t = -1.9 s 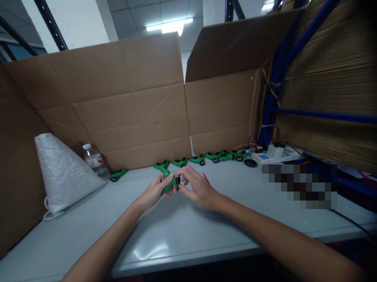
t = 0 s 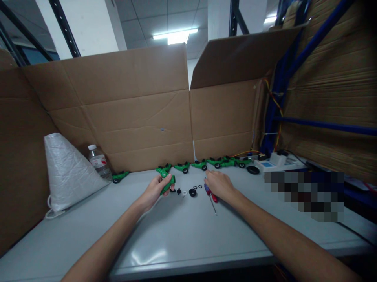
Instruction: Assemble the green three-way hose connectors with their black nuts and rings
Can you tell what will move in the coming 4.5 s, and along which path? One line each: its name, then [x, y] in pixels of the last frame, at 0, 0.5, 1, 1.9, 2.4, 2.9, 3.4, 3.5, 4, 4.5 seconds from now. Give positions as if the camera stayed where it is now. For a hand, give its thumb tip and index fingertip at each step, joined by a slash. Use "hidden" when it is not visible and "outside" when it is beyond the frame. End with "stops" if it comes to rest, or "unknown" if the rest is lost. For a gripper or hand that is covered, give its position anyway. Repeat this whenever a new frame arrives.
green three-way hose connector: [167, 183] [171, 187] [168, 185] [172, 180] [174, 182] [174, 183] [175, 184] [175, 184] [167, 177] [165, 176]
red screwdriver: [214, 197] [203, 186] [190, 173] [185, 180] [186, 181] [187, 181] [188, 181] [188, 181] [194, 182] [196, 186]
white ring washer: hidden hidden [172, 183] hidden hidden hidden [180, 178] [180, 179] [184, 177] [186, 194]
left hand: [173, 175]/[172, 185] [174, 180]/[174, 188] [171, 175]/[171, 187] [176, 181]/[177, 176] [179, 181]/[180, 180] [177, 179]/[178, 181] [177, 177]/[179, 181] [177, 177]/[179, 181] [174, 174]/[173, 178] [172, 172]/[170, 176]
right hand: [208, 178]/[209, 178] [214, 178]/[211, 176] [191, 177]/[190, 177] [187, 183]/[185, 183] [187, 183]/[186, 186] [185, 183]/[185, 185] [184, 181]/[185, 184] [184, 181]/[185, 184] [185, 180]/[191, 187] [186, 184]/[199, 192]

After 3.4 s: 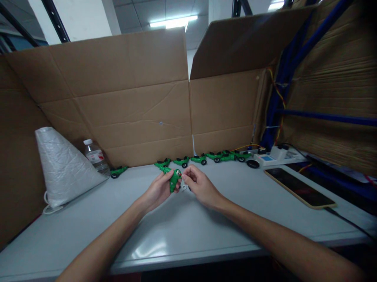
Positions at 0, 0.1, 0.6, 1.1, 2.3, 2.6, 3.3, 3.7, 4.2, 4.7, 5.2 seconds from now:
green three-way hose connector: [173, 179] [173, 179] [166, 172] [163, 170] [162, 171] [163, 171] [165, 172] [170, 175] [176, 177] stops
red screwdriver: [187, 175] [186, 176] [192, 177] [195, 180] [222, 189] [221, 189] [219, 186] stops
white ring washer: [178, 173] [178, 173] [183, 172] [184, 188] stops
left hand: [175, 172]/[177, 176] [175, 171]/[177, 176] [172, 169]/[171, 173] [170, 167]/[168, 171] [163, 165]/[166, 166] [166, 165]/[168, 165] [169, 166]/[169, 166] [171, 168]/[173, 165] [173, 171]/[179, 175] [178, 178]/[179, 181] [175, 175]/[177, 182]
right hand: [183, 176]/[184, 179] [183, 175]/[184, 179] [184, 174]/[190, 182] [185, 178]/[198, 186] [208, 172]/[208, 170] [207, 173]/[208, 170] [204, 167]/[206, 168] [183, 181]/[186, 173] [182, 182]/[183, 174] stops

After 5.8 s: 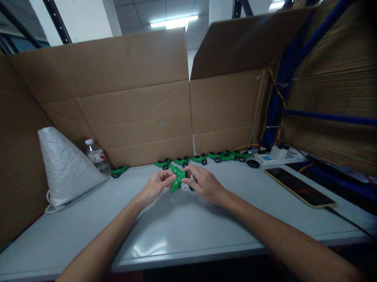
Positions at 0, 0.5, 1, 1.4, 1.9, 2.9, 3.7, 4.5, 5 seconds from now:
left hand: [176, 176]/[174, 183] [176, 175]/[173, 181] [177, 176]/[175, 182] [177, 174]/[176, 179] [176, 173]/[176, 179] [177, 176]/[179, 177] [177, 174]/[175, 175] stops
right hand: [183, 180]/[184, 175] [182, 181]/[183, 176] [181, 178]/[188, 178] [181, 177]/[189, 185] [183, 182]/[181, 175] [184, 182]/[176, 167] [183, 179]/[180, 163] [182, 185]/[177, 164] [184, 181]/[177, 165]

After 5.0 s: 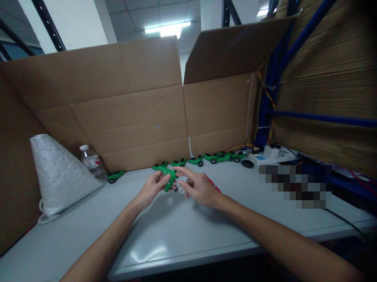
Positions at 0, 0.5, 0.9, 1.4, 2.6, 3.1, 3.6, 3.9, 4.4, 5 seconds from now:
green three-way hose connector: [170, 177] [169, 178] [168, 174] [171, 175] [171, 176] [176, 185] [188, 206] [187, 209] stops
left hand: [170, 176]/[171, 177] [173, 176]/[173, 178] [172, 178]/[169, 178] [174, 180]/[171, 181] [168, 174]/[167, 165] [180, 197]/[177, 182] [192, 222]/[189, 206] [191, 223]/[187, 209] [164, 182]/[165, 182] [169, 189]/[166, 187]
right hand: [180, 184]/[173, 169] [179, 186]/[173, 167] [181, 182]/[177, 166] [180, 183]/[177, 178] [183, 173]/[187, 182] [185, 172]/[188, 182] [195, 166]/[196, 171] [200, 167]/[200, 169] [192, 179]/[192, 180] [197, 182]/[196, 183]

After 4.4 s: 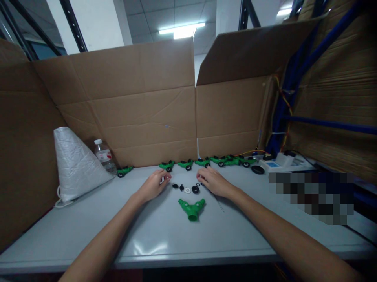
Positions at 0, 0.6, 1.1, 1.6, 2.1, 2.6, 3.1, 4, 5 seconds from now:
left hand: [171, 179]/[172, 180] [176, 187]/[172, 185] [174, 185]/[175, 184] [174, 185]/[175, 184] [174, 185]/[175, 185] [174, 185]/[175, 184] [174, 185]/[175, 184] [174, 184]/[174, 184] [176, 184]/[180, 183]
right hand: [199, 179]/[199, 180] [204, 183]/[202, 183] [200, 184]/[197, 183] [198, 185]/[198, 185] [202, 185]/[204, 183] [205, 183]/[201, 184] [207, 184]/[195, 177] [202, 181]/[201, 183] [204, 183]/[200, 184]

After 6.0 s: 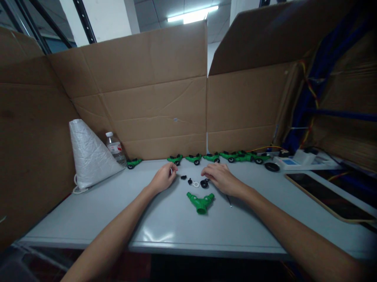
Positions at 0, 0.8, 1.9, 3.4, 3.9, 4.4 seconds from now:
green three-way hose connector: [201, 203] [201, 203] [201, 203] [202, 203] [201, 205] [169, 159]
left hand: [174, 172]/[177, 171] [166, 168]/[166, 170] [168, 169]/[166, 173] [205, 214]/[201, 197] [208, 222]/[200, 206] [176, 159]/[169, 158]
right hand: [206, 175]/[203, 178] [209, 165]/[212, 170] [215, 162]/[220, 169] [209, 171]/[209, 172] [202, 175]/[203, 177] [196, 189]/[196, 182]

